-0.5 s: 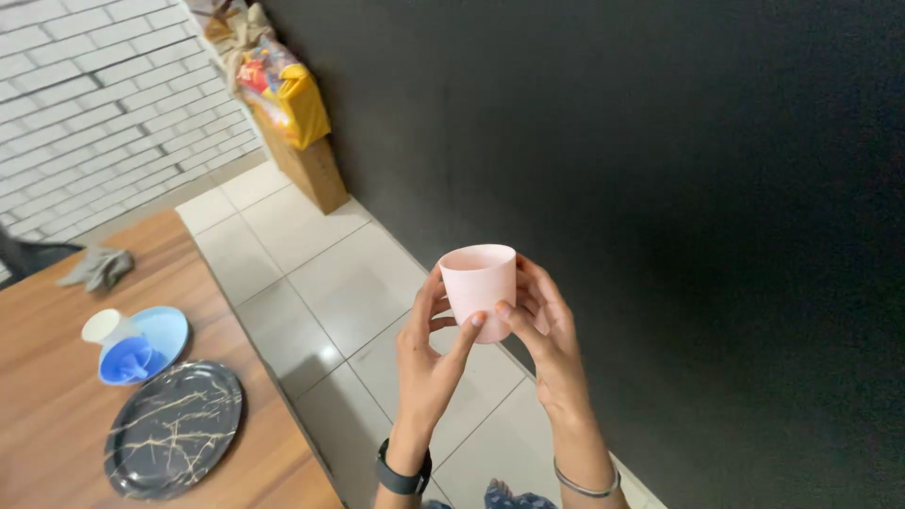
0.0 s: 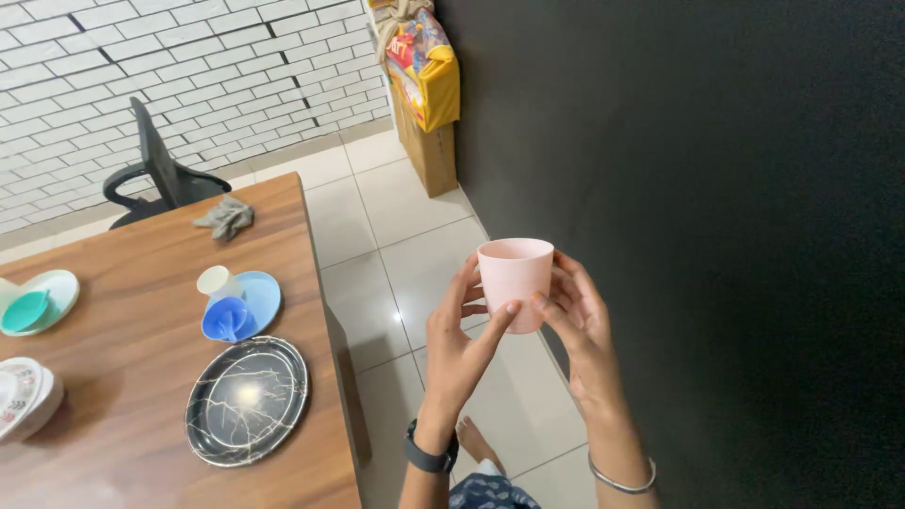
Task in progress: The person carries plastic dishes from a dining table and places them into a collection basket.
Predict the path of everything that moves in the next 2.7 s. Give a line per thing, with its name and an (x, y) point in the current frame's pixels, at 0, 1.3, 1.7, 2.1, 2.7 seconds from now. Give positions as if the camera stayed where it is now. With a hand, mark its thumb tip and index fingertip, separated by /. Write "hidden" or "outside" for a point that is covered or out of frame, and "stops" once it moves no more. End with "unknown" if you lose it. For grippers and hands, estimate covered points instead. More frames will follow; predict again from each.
pink plastic cup: (516, 284) (383, 1) outside outside outside
left hand: (517, 303)/(479, 250) (387, 2)/outside outside outside outside
right hand: (534, 300)/(544, 256) (397, 2)/outside outside outside outside

